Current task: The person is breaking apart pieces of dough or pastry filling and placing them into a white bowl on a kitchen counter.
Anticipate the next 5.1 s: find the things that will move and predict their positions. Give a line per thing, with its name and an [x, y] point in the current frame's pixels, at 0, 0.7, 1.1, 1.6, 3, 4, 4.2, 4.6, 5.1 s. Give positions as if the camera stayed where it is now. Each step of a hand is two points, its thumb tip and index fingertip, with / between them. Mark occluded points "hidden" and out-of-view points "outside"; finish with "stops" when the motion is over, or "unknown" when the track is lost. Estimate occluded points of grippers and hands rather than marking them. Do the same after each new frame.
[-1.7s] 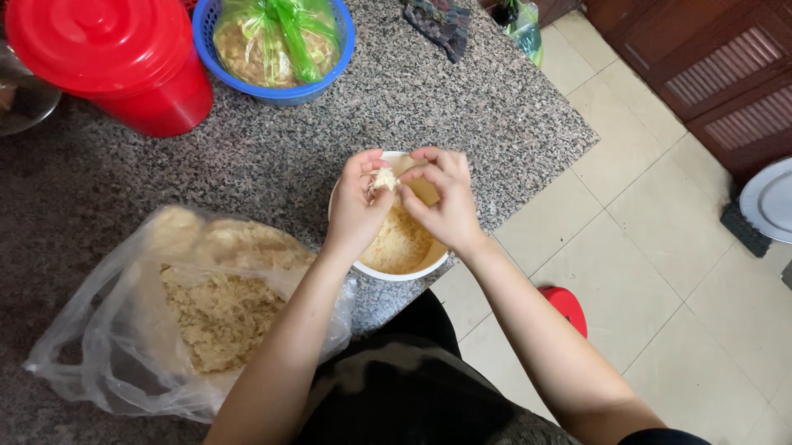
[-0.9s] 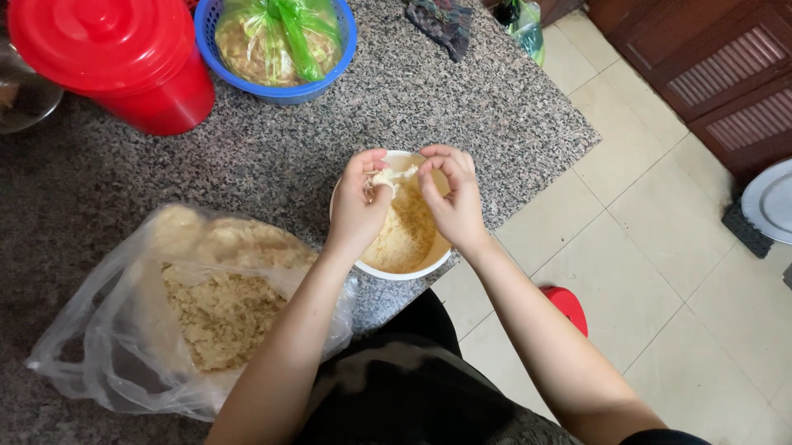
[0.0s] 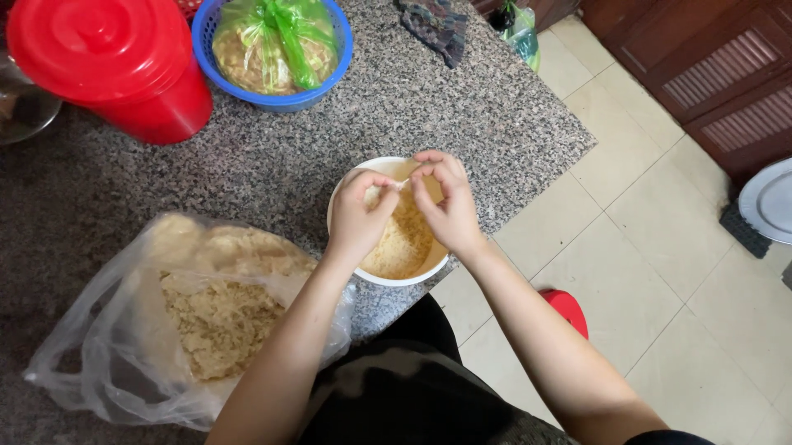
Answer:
left hand: [393, 191]/[389, 187] [396, 192]/[388, 190] [387, 185]/[382, 185] [393, 192]/[388, 195] [375, 173]/[394, 191] [378, 192]/[368, 153] [377, 193]/[368, 153] [378, 194]/[368, 153] [387, 189]/[391, 181]
right hand: [412, 183]/[415, 180] [406, 193]/[410, 185] [417, 188]/[427, 179] [409, 192]/[414, 186] [404, 197]/[406, 186] [414, 198]/[416, 187] [402, 206]/[401, 193] [403, 206]/[406, 191] [415, 188]/[416, 187]

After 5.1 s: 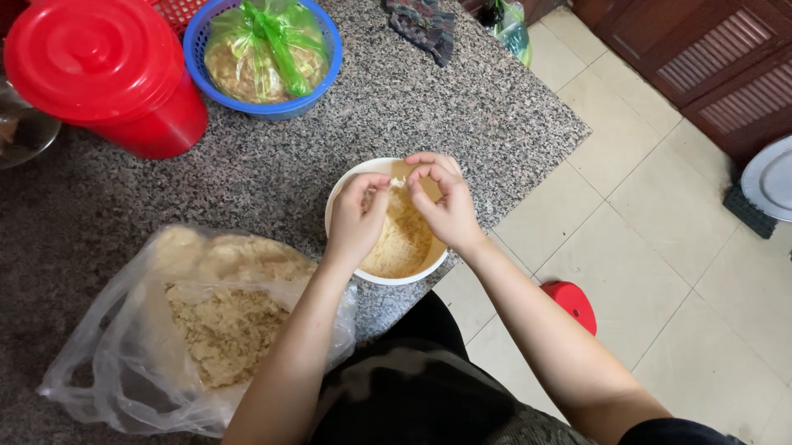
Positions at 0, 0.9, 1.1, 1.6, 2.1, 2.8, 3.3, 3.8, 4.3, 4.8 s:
left hand: [384, 188]/[388, 181] [393, 191]/[388, 189] [391, 193]/[385, 191] [385, 186]/[380, 186] [392, 192]/[389, 188] [392, 192]/[389, 186] [385, 188]/[384, 182] [368, 181]/[370, 168] [377, 191]/[383, 179] [389, 194]/[388, 185]
right hand: [411, 186]/[412, 185] [403, 193]/[407, 188] [407, 190]/[411, 187] [412, 190]/[415, 186] [402, 190]/[407, 186] [405, 192]/[408, 185] [414, 188]/[418, 176] [401, 201]/[400, 187] [409, 189]/[410, 185] [412, 185]/[411, 181]

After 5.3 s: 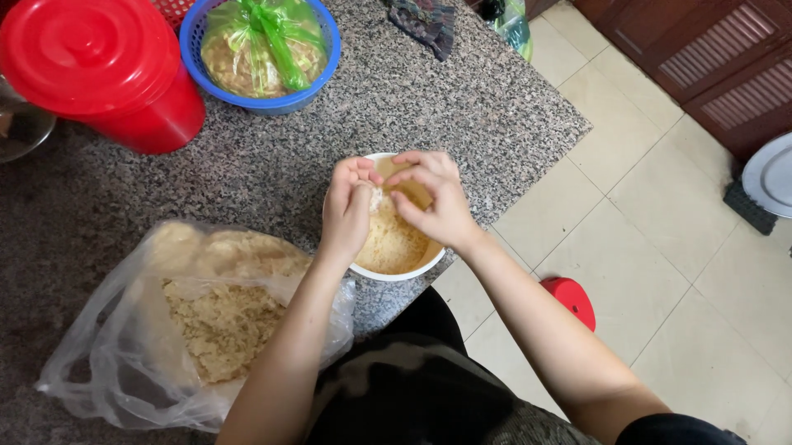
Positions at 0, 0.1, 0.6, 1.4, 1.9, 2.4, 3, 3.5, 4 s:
left hand: [363, 184]/[371, 168] [363, 185]/[367, 163] [366, 185]/[365, 165] [387, 184]/[386, 182] [392, 188]/[386, 185] [394, 194]/[385, 190] [369, 172]/[374, 167] [382, 190]/[376, 161] [380, 192]/[374, 162]
right hand: [397, 196]/[399, 188] [393, 205]/[391, 192] [409, 186]/[411, 183] [404, 192]/[408, 184] [404, 193]/[406, 187] [403, 193]/[406, 187] [412, 186]/[417, 167] [394, 197]/[395, 188] [412, 180]/[409, 179]

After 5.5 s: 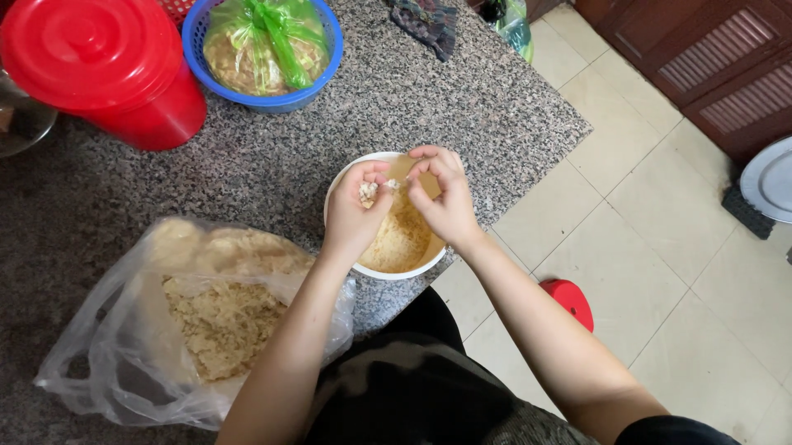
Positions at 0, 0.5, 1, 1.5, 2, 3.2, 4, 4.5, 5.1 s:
pale clump of shredded food: [370, 190] [379, 185] [378, 183] [378, 184] [379, 183] [389, 182] stops
left hand: [388, 190]/[385, 166] [382, 183]/[379, 160] [384, 188]/[374, 153] stops

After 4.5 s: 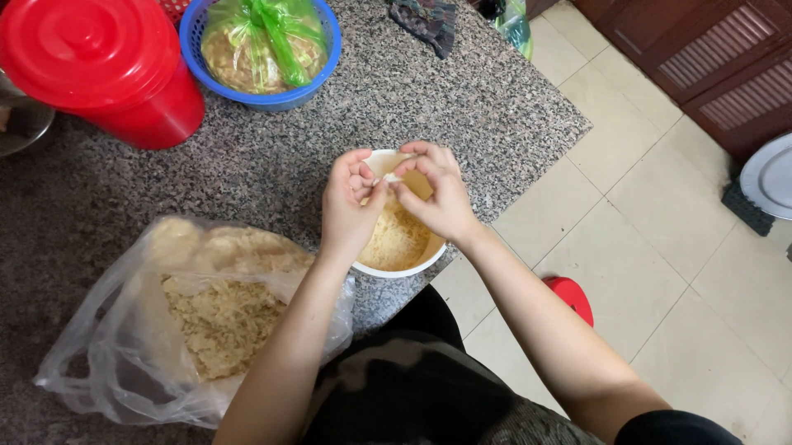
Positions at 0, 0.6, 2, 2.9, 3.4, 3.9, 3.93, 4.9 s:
pale clump of shredded food: hidden hidden hidden [216, 306] [389, 191] [366, 201] [369, 201] [362, 198]
left hand: [385, 184]/[368, 153] [382, 181]/[368, 151] [204, 329]/[195, 329] [193, 309]/[202, 291] [383, 186]/[395, 178] [365, 185]/[373, 180] [369, 186]/[377, 182] [381, 192]/[375, 189]

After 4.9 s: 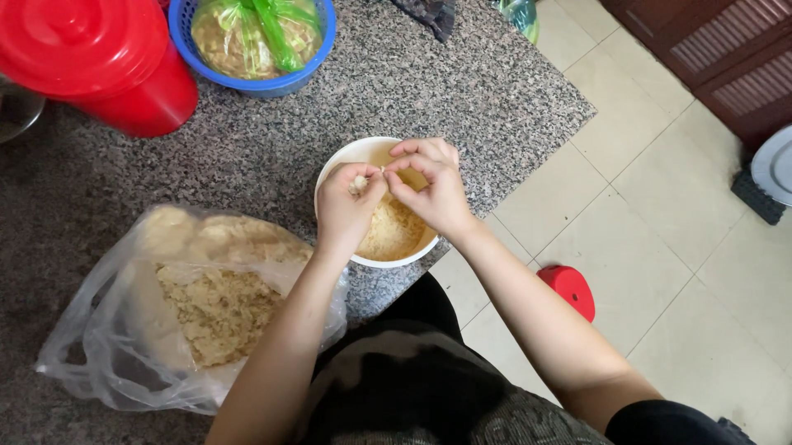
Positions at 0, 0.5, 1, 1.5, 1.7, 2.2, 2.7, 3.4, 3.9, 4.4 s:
left hand: [380, 177]/[374, 174] [374, 175]/[370, 172] [380, 186]/[362, 153] [375, 181]/[375, 161] [363, 179]/[368, 164] [380, 179]/[379, 177] [379, 179]/[375, 178] [369, 180]/[367, 158] [377, 179]/[377, 165] [381, 179]/[382, 176]
right hand: [389, 182]/[394, 174] [417, 161]/[422, 160] [393, 182]/[392, 171] [396, 177]/[400, 172] [403, 169]/[406, 166] [392, 188]/[394, 181] [405, 171]/[411, 167] [386, 187]/[390, 174] [397, 175]/[399, 170] [419, 164]/[421, 159]

